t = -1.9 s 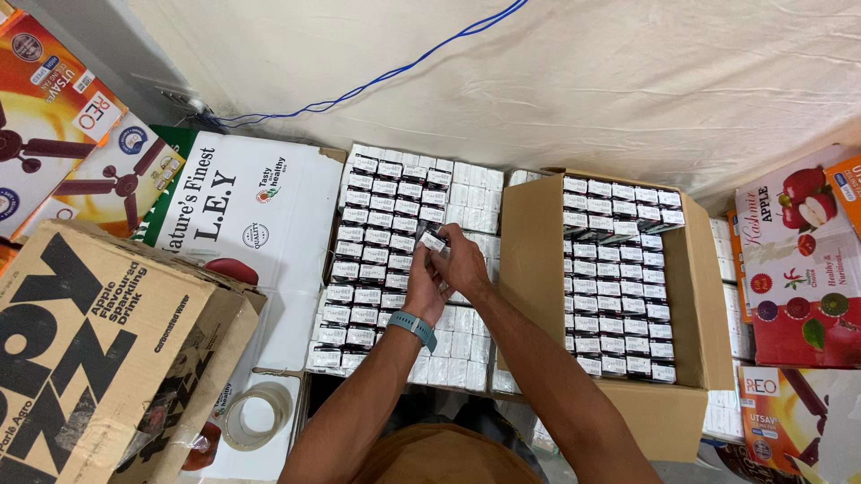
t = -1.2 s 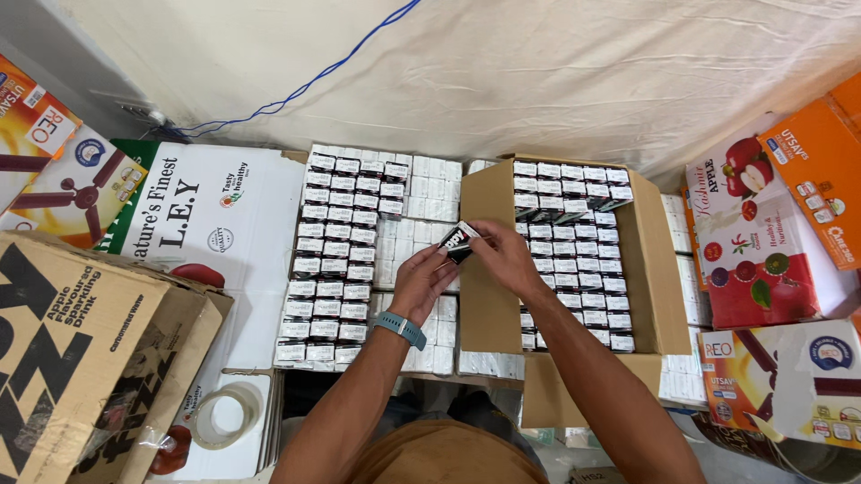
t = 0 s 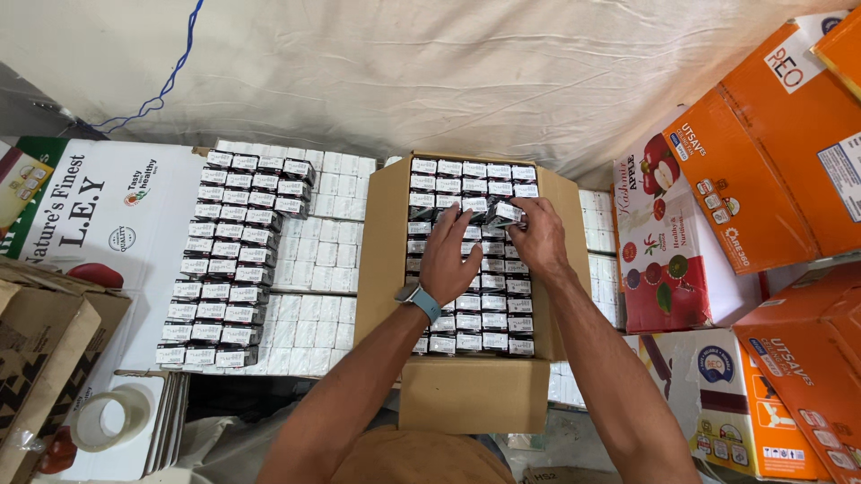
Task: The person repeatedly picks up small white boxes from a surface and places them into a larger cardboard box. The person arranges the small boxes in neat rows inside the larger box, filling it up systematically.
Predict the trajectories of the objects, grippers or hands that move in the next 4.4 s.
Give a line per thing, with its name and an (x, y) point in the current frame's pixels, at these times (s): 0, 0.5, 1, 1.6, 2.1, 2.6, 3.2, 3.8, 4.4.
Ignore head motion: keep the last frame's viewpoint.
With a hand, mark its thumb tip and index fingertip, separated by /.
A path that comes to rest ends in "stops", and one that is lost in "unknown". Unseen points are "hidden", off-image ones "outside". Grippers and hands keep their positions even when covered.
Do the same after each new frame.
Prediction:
small white-topped dark box: (288, 206) (288, 206) (288, 206) (288, 206) (288, 206) (286, 206) (315, 208) (500, 223) (529, 202)
left hand: (476, 240)/(470, 208) (455, 251)/(463, 208) (453, 245)/(459, 195) (348, 237)/(329, 212) (287, 241)/(272, 203) (288, 238)/(282, 202) (310, 218)/(308, 189) (482, 230)/(493, 203) (484, 247)/(502, 211)
right hand: (512, 229)/(512, 202) (504, 220)/(505, 203) (499, 241)/(513, 202) (397, 230)/(398, 207) (301, 221)/(300, 198) (300, 221)/(298, 198) (323, 222)/(333, 195) (504, 240)/(510, 208) (533, 215)/(534, 189)

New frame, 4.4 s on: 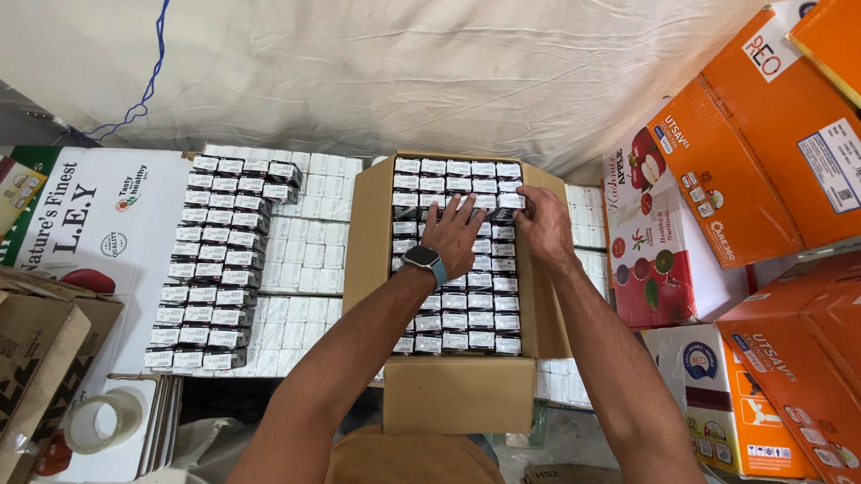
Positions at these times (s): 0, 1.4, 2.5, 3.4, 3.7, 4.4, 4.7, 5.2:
small white-topped dark box: (276, 192) (276, 192) (278, 202) (389, 216) (404, 221) (400, 220) stops
left hand: (466, 248)/(484, 211) (337, 240)/(337, 215) (266, 225)/(265, 197) (374, 246)/(383, 210) (389, 252)/(390, 220) (391, 258)/(392, 221) (369, 252)/(361, 210) (288, 229)/(282, 198)
right hand: (516, 214)/(516, 188) (353, 235)/(343, 217) (293, 213)/(289, 193) (411, 230)/(412, 197) (418, 235)/(416, 206) (414, 234)/(411, 214) (419, 235)/(427, 209) (297, 211)/(299, 197)

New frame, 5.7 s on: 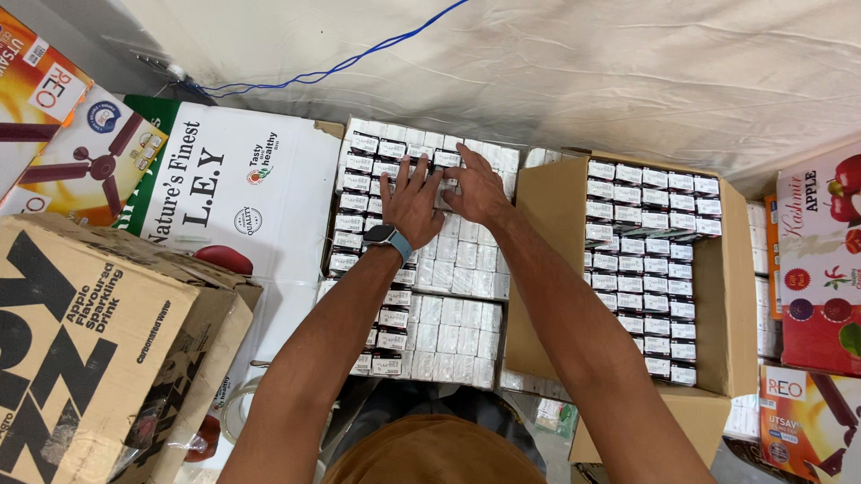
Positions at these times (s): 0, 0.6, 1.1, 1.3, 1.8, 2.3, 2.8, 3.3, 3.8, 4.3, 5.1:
small white-topped dark box: (447, 161) (490, 189) (603, 265) (629, 266) (620, 232) stops
small white-topped dark box: (382, 364) (382, 364) (382, 364) (382, 364) (382, 364) (382, 364) (382, 364) (382, 364) (382, 359) (427, 347) (655, 270)
left hand: (436, 213)/(440, 172) (476, 201)/(475, 170) (591, 273)/(593, 247) (602, 284)/(609, 246) (594, 285)/(604, 236) (590, 289)/(604, 236) (551, 292)/(548, 253) (370, 359)/(371, 344) (369, 370)/(372, 348) (420, 367)/(419, 332) (614, 307)/(631, 264)
right hand: (446, 194)/(440, 176) (492, 209)/(486, 202) (605, 282)/(613, 252) (633, 279)/(638, 248) (624, 244)/(632, 224) (621, 248)/(626, 232) (584, 257)/(592, 238) (419, 345)/(418, 329) (397, 370)/(390, 347) (441, 361)/(435, 321) (661, 285)/(671, 258)

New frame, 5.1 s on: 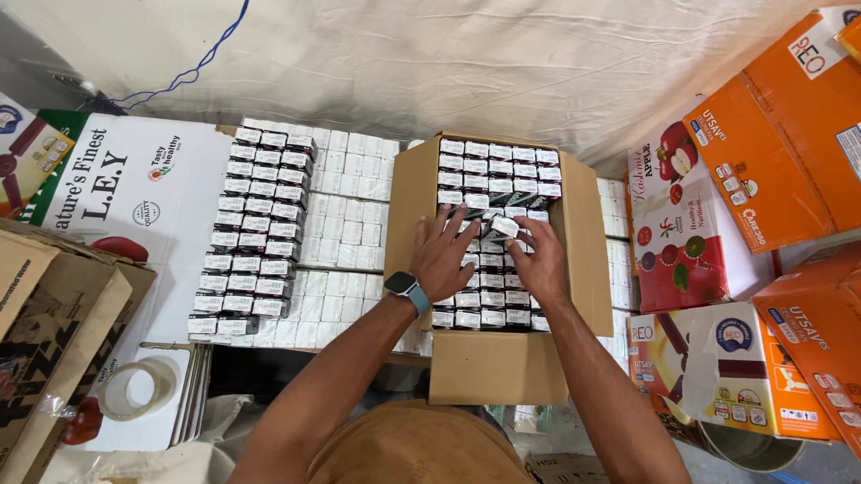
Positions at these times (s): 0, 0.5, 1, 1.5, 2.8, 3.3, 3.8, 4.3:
small white-topped dark box: (503, 229) (502, 204) stops
small white-topped dark box: (266, 308) (266, 308) (266, 308) (266, 308) (265, 318) (267, 316) (305, 298) (456, 252)
left hand: (470, 263)/(478, 223) (469, 250)/(477, 213) (471, 248)/(480, 209) (453, 240)/(457, 206) (261, 329)/(257, 309) (262, 327)/(257, 311) (304, 309)/(298, 291) (446, 259)/(453, 239)
right hand: (511, 243)/(516, 217) (511, 217)/(510, 193) (511, 217)/(512, 198) (512, 215)/(509, 196) (282, 333)/(279, 306) (282, 330)/(282, 315) (319, 307)/(313, 280) (467, 266)/(470, 239)

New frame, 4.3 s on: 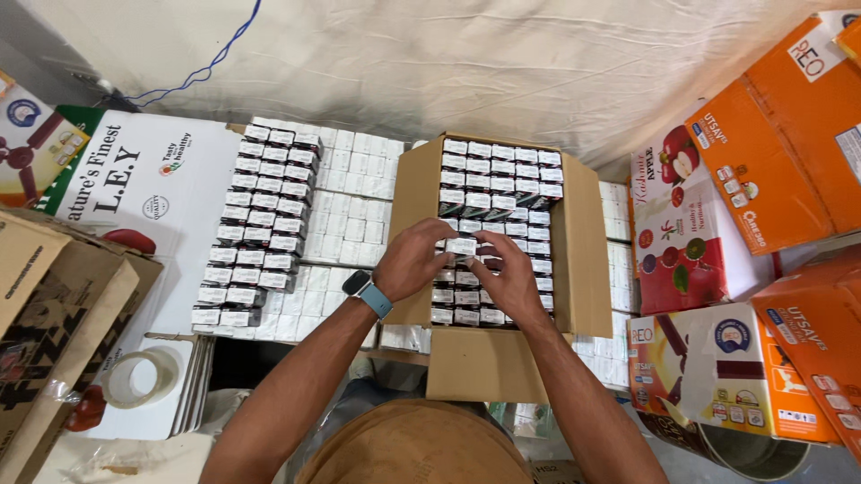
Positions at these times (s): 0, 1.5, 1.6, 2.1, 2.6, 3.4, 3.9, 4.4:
small white-topped dark box: (460, 247) (528, 201) stops
small white-topped dark box: (273, 280) (273, 280) (273, 280) (273, 280) (273, 280) (278, 287) (360, 260) (504, 237)
left hand: (450, 254)/(457, 235) (495, 242)/(500, 211) (484, 239)/(486, 212) (353, 272)/(356, 255) (268, 299)/(264, 272) (271, 294)/(269, 283) (348, 269)/(351, 245) (493, 248)/(500, 223)
right hand: (470, 262)/(474, 235) (537, 221)/(541, 197) (542, 217)/(548, 200) (400, 245)/(398, 234) (295, 292)/(294, 274) (282, 302)/(286, 277) (373, 265)/(374, 242) (516, 248)/(522, 221)

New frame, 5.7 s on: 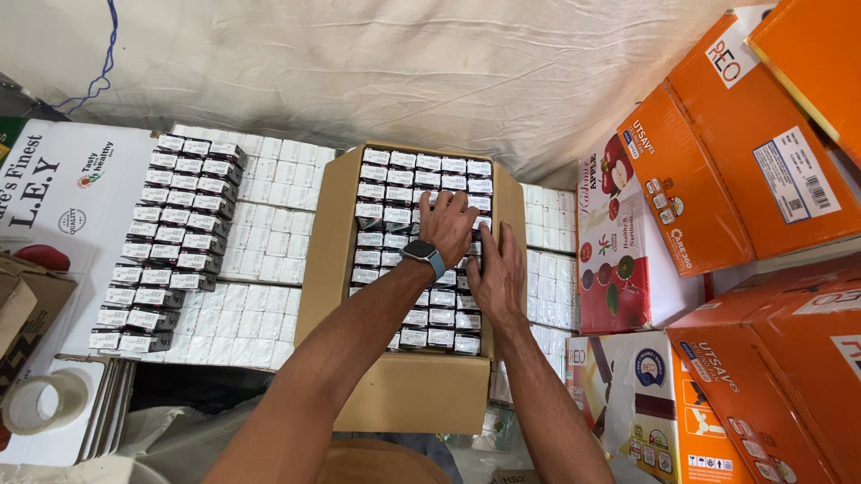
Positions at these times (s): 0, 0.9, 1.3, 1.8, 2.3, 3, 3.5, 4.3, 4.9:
small white-topped dark box: (186, 281) (186, 281) (186, 281) (186, 281) (196, 294) (292, 255) (374, 242) (366, 231) (354, 231)
left hand: (466, 229)/(469, 223) (360, 258)/(363, 227) (247, 295)/(250, 269) (163, 313)/(195, 307) (169, 307)/(214, 302) (249, 262)/(289, 255) (333, 261)/(333, 234) (349, 278)/(340, 234) (294, 271)/(301, 254)
right hand: (472, 261)/(481, 224) (433, 270)/(446, 225) (301, 289)/(304, 250) (208, 309)/(208, 277) (200, 309)/(201, 300) (298, 268)/(303, 238) (381, 252)/(380, 228) (369, 242)/(369, 234) (355, 251)/(351, 230)

